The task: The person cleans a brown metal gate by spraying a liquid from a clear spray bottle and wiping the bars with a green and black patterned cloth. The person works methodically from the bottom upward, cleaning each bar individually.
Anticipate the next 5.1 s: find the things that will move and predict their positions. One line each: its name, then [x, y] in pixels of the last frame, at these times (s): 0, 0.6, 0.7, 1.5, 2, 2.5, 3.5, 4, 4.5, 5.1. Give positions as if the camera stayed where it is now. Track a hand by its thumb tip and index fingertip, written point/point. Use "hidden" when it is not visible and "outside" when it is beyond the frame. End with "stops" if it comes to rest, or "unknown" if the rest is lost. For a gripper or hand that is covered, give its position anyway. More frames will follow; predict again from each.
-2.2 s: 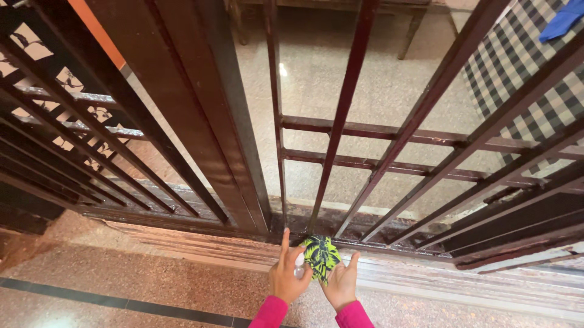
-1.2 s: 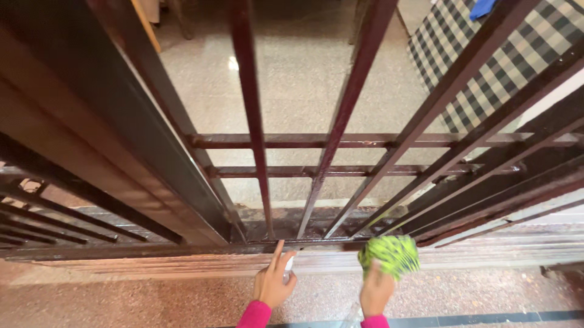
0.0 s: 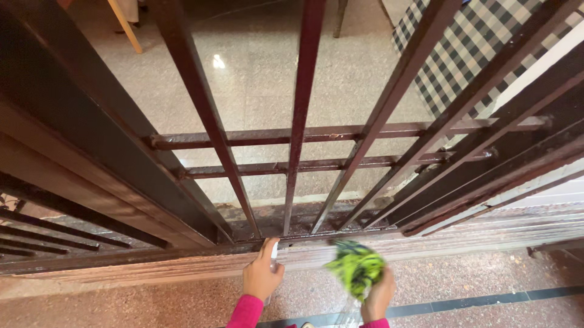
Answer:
green and black patterned cloth: [357, 267] [360, 208] [359, 208] [339, 213] [316, 240] [330, 213] [314, 213] [256, 214] [282, 241] [264, 214]
clear spray bottle: [274, 257] [273, 258] [273, 256] [273, 254] [273, 255] [274, 254] [274, 258] [254, 260] [256, 255] [255, 255]
left hand: [281, 265]/[276, 238] [281, 264]/[275, 237] [281, 264]/[275, 237] [283, 261]/[276, 234] [283, 261]/[276, 235] [283, 262]/[277, 235] [282, 266]/[274, 238] [263, 261]/[254, 241] [266, 258]/[255, 233] [266, 260]/[254, 232]
right hand: [384, 267]/[371, 262] [346, 223]/[344, 212] [343, 224]/[347, 217] [313, 231]/[327, 236] [313, 255]/[314, 253] [301, 238]/[324, 246] [291, 244]/[310, 244] [262, 250]/[251, 241] [287, 259]/[282, 253] [264, 251]/[261, 244]

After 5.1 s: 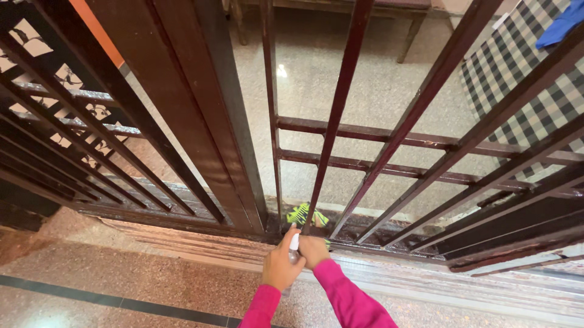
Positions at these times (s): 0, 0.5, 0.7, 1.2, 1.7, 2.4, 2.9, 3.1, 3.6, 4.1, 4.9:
green and black patterned cloth: [305, 216] [319, 220] [343, 222] [365, 274] [384, 252] [401, 236] [408, 231] [399, 235] [441, 272] [431, 256] [398, 230]
clear spray bottle: [294, 251] [295, 249] [295, 248] [294, 249] [294, 251] [294, 252] [294, 252] [294, 251] [317, 275] [339, 259] [339, 261]
left hand: [303, 258]/[297, 228] [302, 257]/[298, 228] [303, 257]/[299, 228] [301, 257]/[298, 229] [301, 259]/[299, 231] [302, 260]/[297, 232] [302, 258]/[297, 231] [302, 258]/[298, 231] [321, 277]/[323, 262] [344, 267]/[345, 242] [343, 270]/[343, 244]
right hand: [298, 252]/[296, 244] [312, 255]/[307, 239] [329, 250]/[336, 245] [385, 273]/[377, 270] [367, 256]/[375, 248] [386, 250]/[391, 250] [393, 243]/[397, 240] [386, 249]/[390, 251] [457, 281]/[445, 274] [409, 252]/[420, 242] [381, 244]/[385, 238]

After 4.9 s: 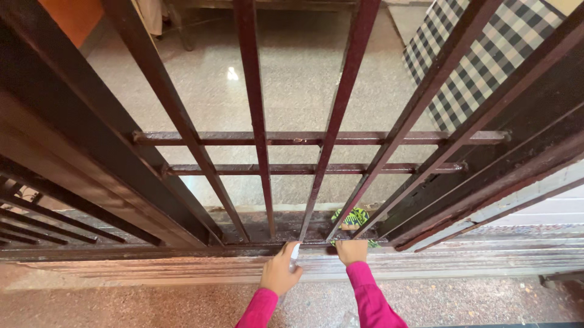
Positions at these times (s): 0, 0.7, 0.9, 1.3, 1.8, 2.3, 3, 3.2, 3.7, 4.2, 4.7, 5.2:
green and black patterned cloth: [351, 219] [413, 240] [445, 211] [450, 205] [457, 191] [444, 176] [407, 215] [408, 218] [409, 210] [399, 204] [420, 208] [411, 199]
clear spray bottle: [294, 259] [293, 257] [294, 259] [295, 257] [297, 257] [296, 258] [292, 263] [293, 263] [330, 265] [371, 253] [382, 253] [375, 258]
left hand: [299, 267]/[297, 242] [299, 266]/[298, 241] [299, 269]/[299, 243] [299, 267]/[300, 242] [301, 267]/[302, 241] [302, 269]/[302, 243] [295, 274]/[300, 247] [296, 273]/[301, 246] [338, 262]/[331, 247] [380, 249]/[372, 225] [389, 250]/[379, 221] [385, 253]/[377, 224]
right hand: [336, 235]/[341, 228] [399, 255]/[398, 238] [424, 213]/[449, 205] [404, 219]/[426, 201] [435, 203]/[453, 206] [440, 179]/[447, 171] [394, 212]/[397, 205] [394, 214]/[391, 215] [396, 215]/[406, 201] [398, 203]/[395, 197] [403, 211]/[405, 203] [408, 194]/[405, 190]

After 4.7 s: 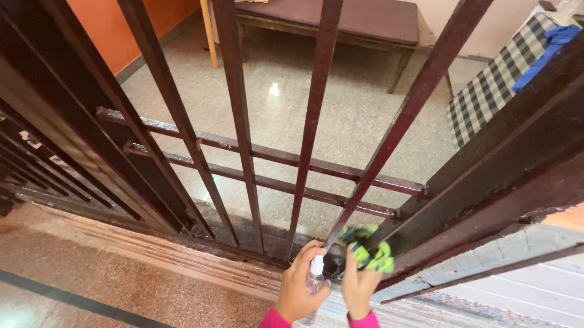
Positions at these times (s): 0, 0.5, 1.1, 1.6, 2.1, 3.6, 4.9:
green and black patterned cloth: [370, 251] [366, 239] [348, 269] [369, 252] [370, 280] [347, 269] [381, 249]
clear spray bottle: [315, 282] [308, 285] [299, 289] [287, 295] [325, 274] [310, 258] [311, 262]
left hand: [325, 282]/[321, 250] [320, 284]/[319, 252] [310, 292]/[314, 260] [301, 295]/[303, 261] [337, 276]/[341, 249] [322, 264]/[328, 238] [322, 266]/[330, 242]
right hand: [351, 248]/[357, 241] [364, 234]/[363, 229] [341, 275]/[351, 260] [358, 270]/[356, 267] [371, 295]/[365, 298] [333, 268]/[337, 270] [364, 249]/[379, 237]

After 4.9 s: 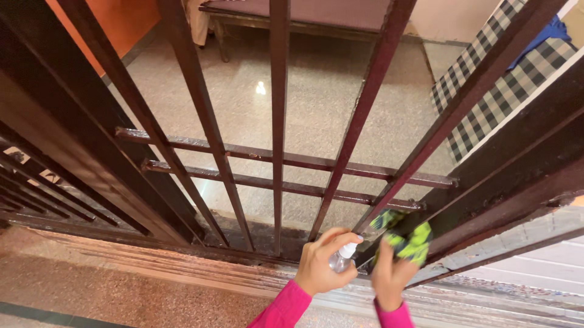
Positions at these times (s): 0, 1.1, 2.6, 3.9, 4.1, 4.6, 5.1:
green and black patterned cloth: [406, 239] [390, 267] [420, 216] [434, 258] [407, 203] stops
right hand: [389, 241]/[402, 227] [383, 270]/[388, 255] [400, 215]/[403, 211] [407, 254]/[419, 242] [367, 211]/[390, 204] [366, 211]/[396, 202] [372, 212]/[392, 198]

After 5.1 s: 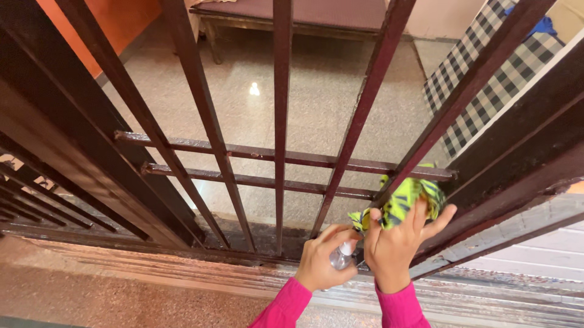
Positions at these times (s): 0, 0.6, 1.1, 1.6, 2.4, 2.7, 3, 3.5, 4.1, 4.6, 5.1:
green and black patterned cloth: [407, 200] [389, 242] [381, 219] [384, 208] [356, 189] [353, 203] [348, 251] [346, 203] [342, 233] [356, 200] [349, 190]
clear spray bottle: [341, 257] [340, 259] [316, 265] [312, 253] [314, 255] [311, 255] [306, 264] [285, 260] [281, 256] stops
left hand: [351, 261]/[356, 234] [348, 265]/[352, 236] [327, 260]/[321, 235] [324, 255]/[323, 233] [326, 258]/[325, 234] [326, 257]/[321, 235] [320, 263]/[318, 240] [297, 255]/[288, 238] stops
right hand: [370, 206]/[390, 193] [425, 250]/[397, 227] [417, 219]/[393, 201] [419, 211]/[401, 191] [320, 199]/[348, 199] [328, 228]/[337, 213] [370, 256]/[344, 239] [362, 201]/[348, 185] [382, 229]/[359, 207] [324, 208]/[336, 206] [331, 187]/[344, 183]

